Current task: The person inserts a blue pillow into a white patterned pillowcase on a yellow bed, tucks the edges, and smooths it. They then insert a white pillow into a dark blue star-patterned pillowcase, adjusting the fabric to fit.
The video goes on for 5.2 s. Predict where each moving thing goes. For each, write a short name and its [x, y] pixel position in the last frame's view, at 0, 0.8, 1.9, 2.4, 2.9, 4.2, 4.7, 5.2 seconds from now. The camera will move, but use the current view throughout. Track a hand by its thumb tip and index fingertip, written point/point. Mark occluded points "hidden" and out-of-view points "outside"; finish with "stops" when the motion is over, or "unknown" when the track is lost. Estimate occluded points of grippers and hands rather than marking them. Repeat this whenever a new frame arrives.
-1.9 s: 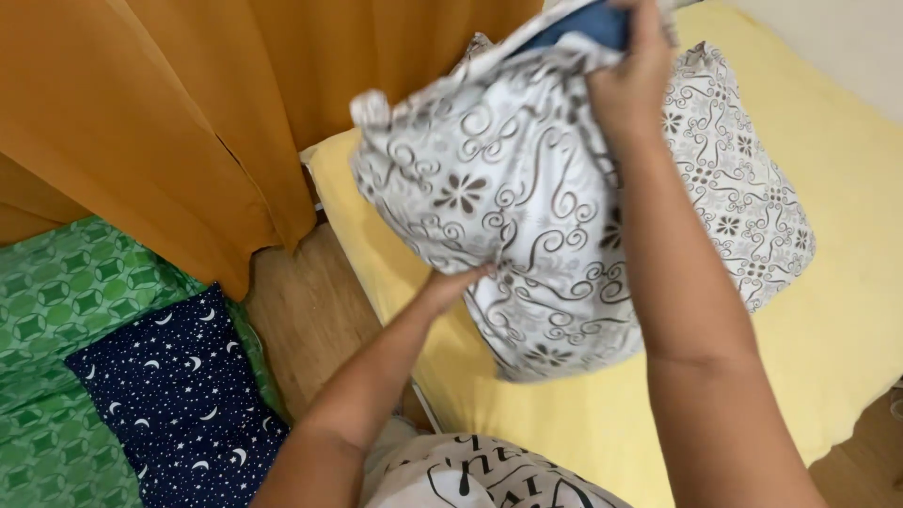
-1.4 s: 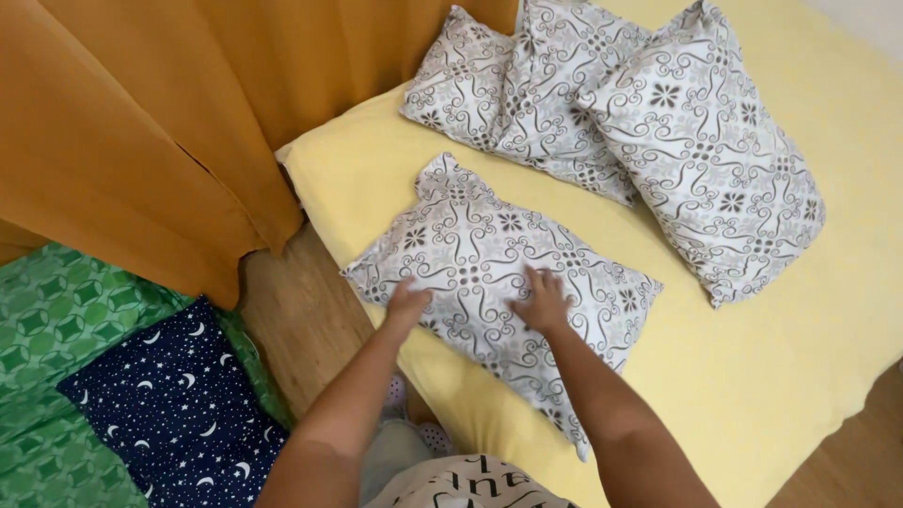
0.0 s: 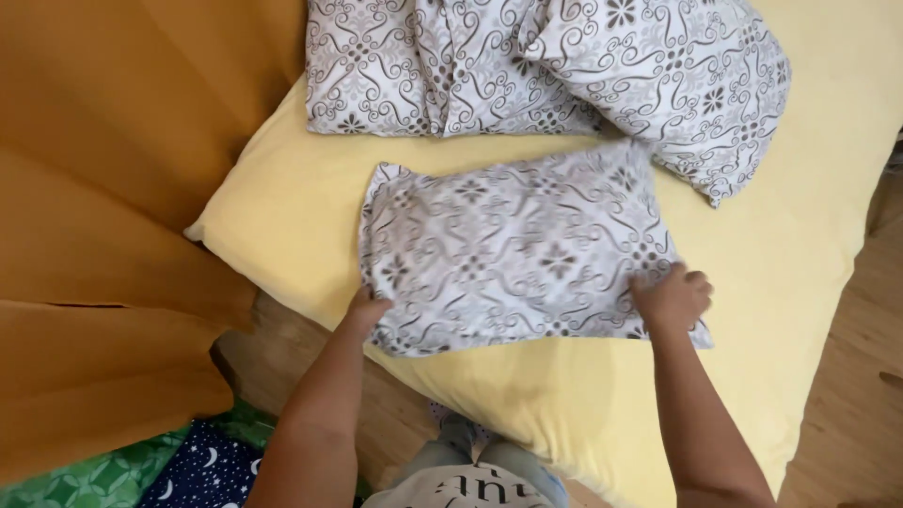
white patterned pillowcase: [519, 254] [523, 267] [555, 276] [589, 294] [623, 294] [604, 280] [609, 287] [645, 278]
plain blue pillow: hidden [396, 286] [488, 259] [552, 267] [585, 254] [587, 212] [588, 225] [564, 290]
left hand: [394, 304]/[389, 282] [446, 299]/[447, 292] [471, 258]/[460, 226] [545, 287]/[544, 239] [559, 286]/[566, 236] [488, 246]/[486, 229] [491, 243]/[503, 221] [568, 209]/[546, 179]
right hand: [627, 272]/[664, 272] [443, 337]/[460, 279] [565, 247]/[572, 267] [585, 229]/[610, 196] [700, 141]/[715, 132] [628, 216]/[654, 181] [616, 223]/[637, 186] [571, 283]/[575, 239]

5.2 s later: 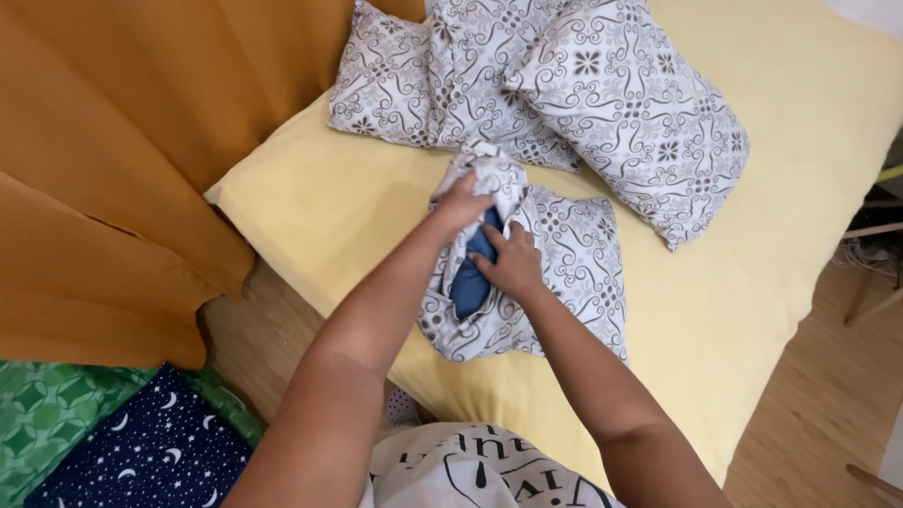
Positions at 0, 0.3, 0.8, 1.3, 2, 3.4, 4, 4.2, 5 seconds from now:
white patterned pillowcase: [543, 268] [530, 271] [520, 264] [514, 271] [530, 268] [506, 261] [497, 267] [494, 267] [505, 261]
plain blue pillow: [476, 268] [449, 307] [451, 280] [456, 289] [469, 285] [416, 193] [426, 266] [418, 264] [471, 272]
left hand: [489, 201]/[479, 178] [494, 245]/[494, 221] [452, 195]/[445, 175] [468, 255]/[474, 222] [473, 238]/[464, 194] [418, 276]/[388, 263] [414, 310]/[393, 299] [415, 306]/[410, 300] [479, 350]/[476, 325]
right hand: [475, 257]/[486, 222] [466, 271]/[465, 260] [473, 276]/[462, 258] [461, 291]/[457, 266] [481, 259]/[481, 242] [419, 266]/[417, 254] [421, 313]/[428, 318] [417, 301]/[417, 314] [463, 302]/[480, 320]

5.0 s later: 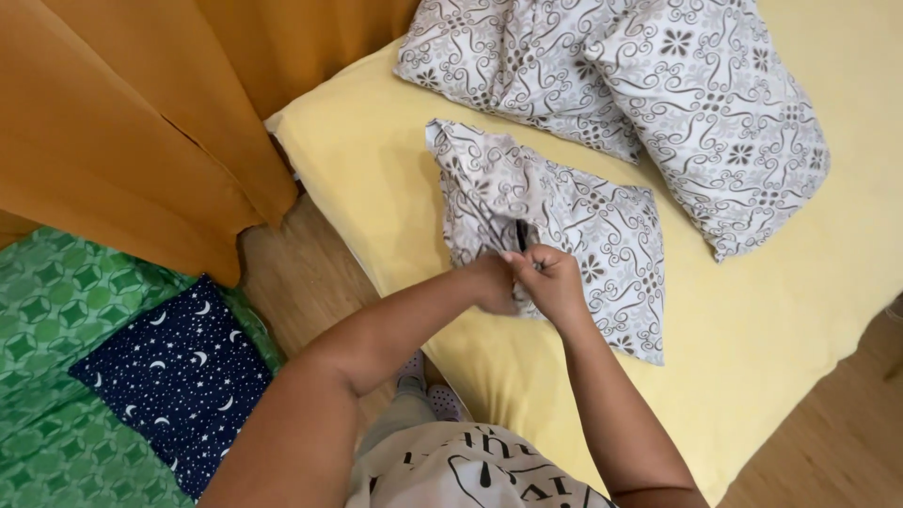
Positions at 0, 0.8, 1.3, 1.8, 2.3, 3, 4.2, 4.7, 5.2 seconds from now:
white patterned pillowcase: [557, 229] [555, 253] [542, 239] [497, 242] [507, 247] [511, 264] [514, 252] [508, 265] [500, 291]
left hand: [510, 313]/[510, 290] [518, 209]/[515, 190] [456, 137]/[455, 145] [352, 154]/[369, 173] [368, 183]/[347, 164] [424, 188]/[425, 190] [377, 252]/[380, 249] [372, 285]/[366, 279] [350, 281]/[352, 275]
right hand: [509, 256]/[523, 278] [479, 360]/[518, 363] [393, 346]/[412, 344] [480, 296]/[478, 266] [503, 273]/[509, 256] [614, 279]/[643, 294] [650, 324]/[656, 343] [638, 329]/[638, 355] [635, 383]/[631, 392]

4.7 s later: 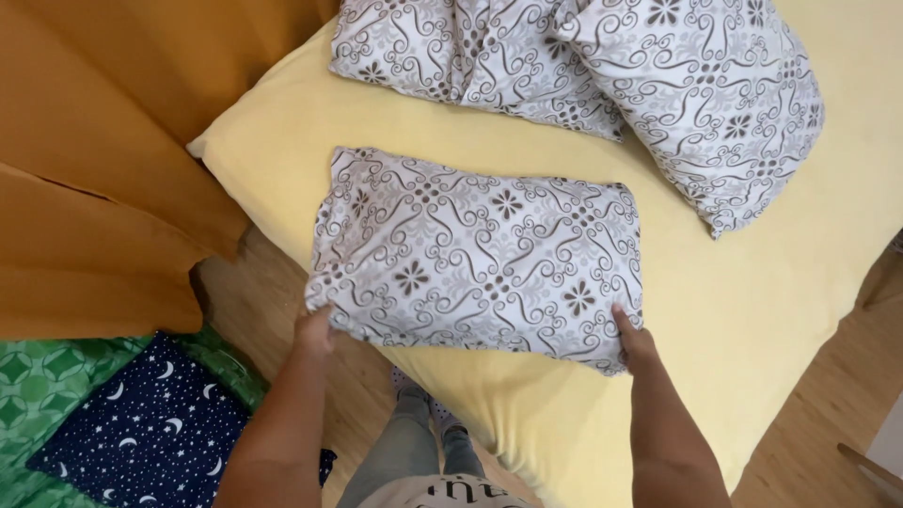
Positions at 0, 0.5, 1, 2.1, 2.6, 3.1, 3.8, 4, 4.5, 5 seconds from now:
white patterned pillowcase: [477, 261] [474, 290] [485, 261] [374, 99] stops
plain white pillowcase: hidden [550, 205] hidden [533, 232] [460, 220] [312, 250] [143, 475] [68, 493] outside outside
left hand: [336, 307]/[330, 301] [312, 307]/[314, 298] [317, 226]/[319, 217] [269, 236]/[264, 225] [362, 246]/[364, 233] [298, 337]/[309, 284] outside/[88, 491] outside outside outside
right hand: [616, 310]/[618, 332] [619, 362]/[615, 368] [634, 277]/[625, 277] [491, 271]/[509, 244] [468, 232]/[464, 218] [368, 327]/[352, 304] [118, 496]/[110, 491] [135, 443]/[132, 437] outside/[58, 495] outside

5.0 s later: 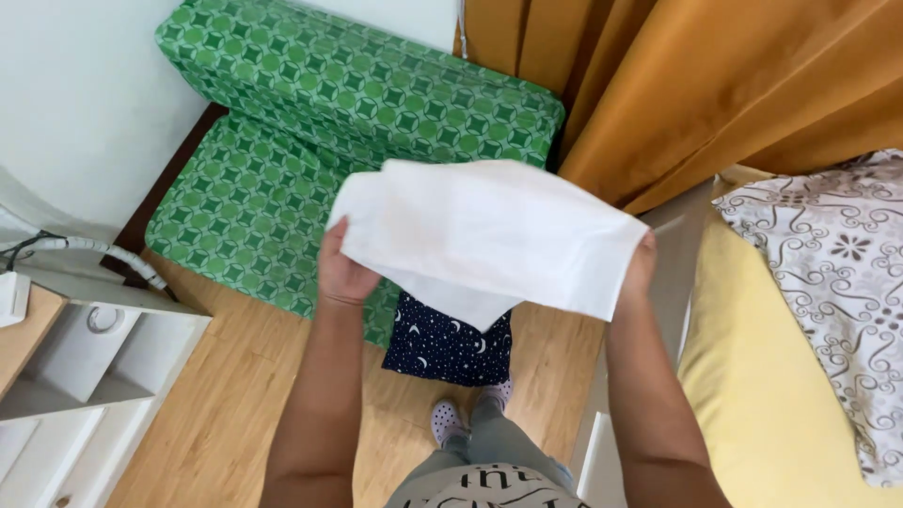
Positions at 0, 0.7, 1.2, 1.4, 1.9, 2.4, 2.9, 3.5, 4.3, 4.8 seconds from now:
navy moon-and-star pillow: [449, 332] [449, 332] [449, 332] [456, 257] [455, 253] [563, 274] outside outside outside outside
plain white pillowcase: [483, 237] [415, 230] [411, 275] [420, 281] [422, 287] [494, 352] [631, 443] [733, 492] outside outside
left hand: [351, 220]/[375, 196] [341, 210]/[355, 201] [394, 250]/[403, 244] [398, 255]/[404, 245] [410, 273]/[416, 261] [470, 267]/[465, 276] [665, 284]/[693, 325] [875, 454]/[829, 497] [805, 478]/[818, 476] outside
right hand: [623, 223]/[608, 216] [500, 240]/[499, 226] [483, 295]/[516, 304] [477, 313]/[513, 324] [464, 314]/[470, 313] [552, 277]/[555, 262] [874, 478]/[878, 442] outside outside outside

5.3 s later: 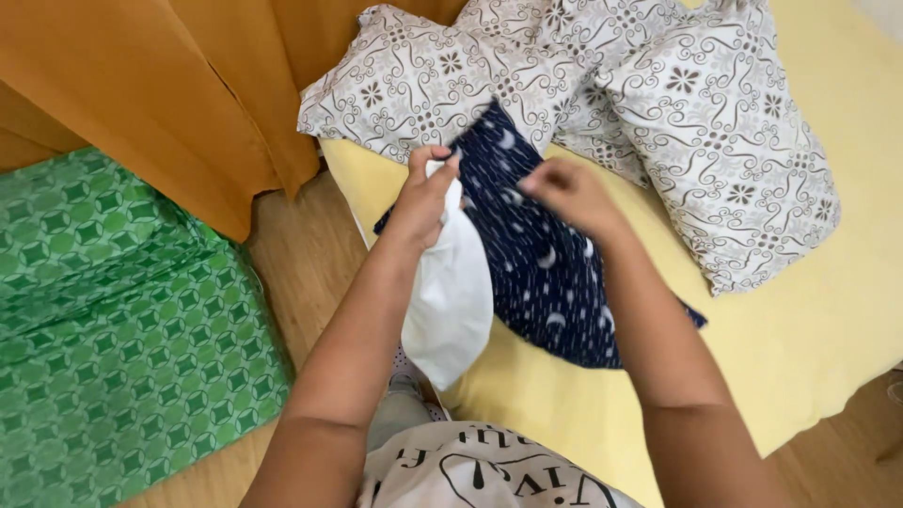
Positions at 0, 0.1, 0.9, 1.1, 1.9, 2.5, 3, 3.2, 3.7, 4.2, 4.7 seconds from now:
navy moon-and-star pillow: [536, 247] [547, 212] stops
plain white pillowcase: [449, 289] [444, 269] [493, 280] [486, 262] [471, 218] [493, 222] [455, 243] [470, 251] [487, 271] [491, 246] [536, 208]
left hand: [460, 169]/[453, 160] [452, 156]/[444, 149] [461, 169]/[474, 173] [432, 144]/[452, 147] [314, 126]/[326, 120] [383, 130]/[382, 121] [411, 186]/[393, 115] [444, 193]/[445, 126] [476, 242]/[481, 172] [426, 213]/[407, 159] [347, 150]/[331, 134]
right hand: [528, 188]/[539, 176] [485, 226]/[488, 209] [495, 231]/[511, 198] [528, 230]/[539, 205] [631, 218]/[621, 212] [612, 220]/[634, 217] [634, 210]/[629, 207] [497, 253]/[499, 228] [512, 229]/[511, 238] [562, 245]/[570, 236] [693, 217]/[708, 210]

